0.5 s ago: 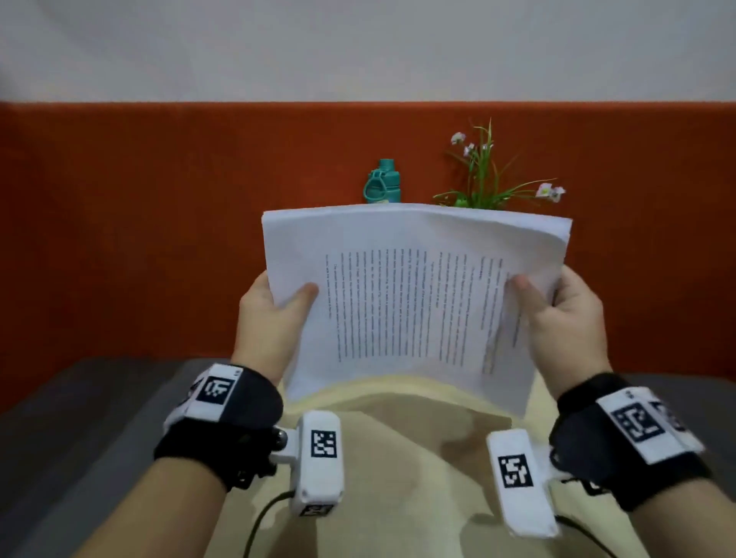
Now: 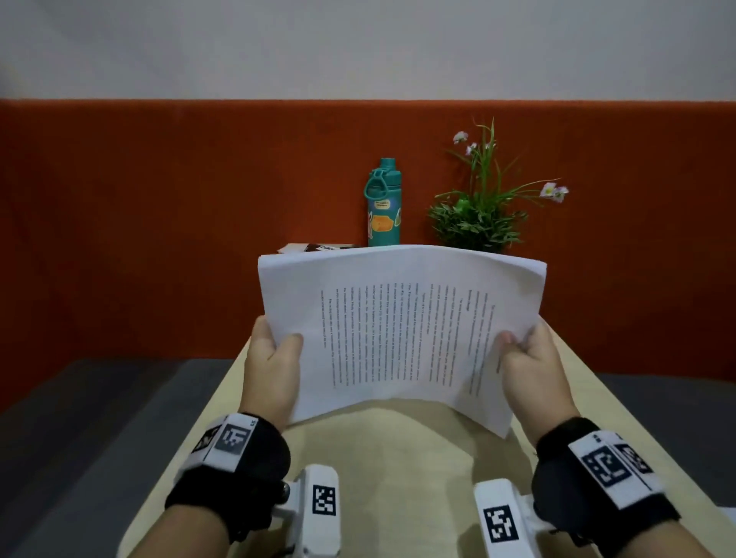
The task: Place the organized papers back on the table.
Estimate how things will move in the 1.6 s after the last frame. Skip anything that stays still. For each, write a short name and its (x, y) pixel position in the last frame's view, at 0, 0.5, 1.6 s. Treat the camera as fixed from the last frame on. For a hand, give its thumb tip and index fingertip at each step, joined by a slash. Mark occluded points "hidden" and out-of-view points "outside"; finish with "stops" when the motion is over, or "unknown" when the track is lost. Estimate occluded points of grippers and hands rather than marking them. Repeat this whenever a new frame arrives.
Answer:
stack of printed white papers: (401, 330) (393, 328) (324, 451)
left hand: (296, 333)/(302, 314) (291, 363)/(285, 344) (190, 475)/(195, 484)
right hand: (504, 326)/(496, 311) (492, 363)/(477, 344) (439, 467)/(442, 480)

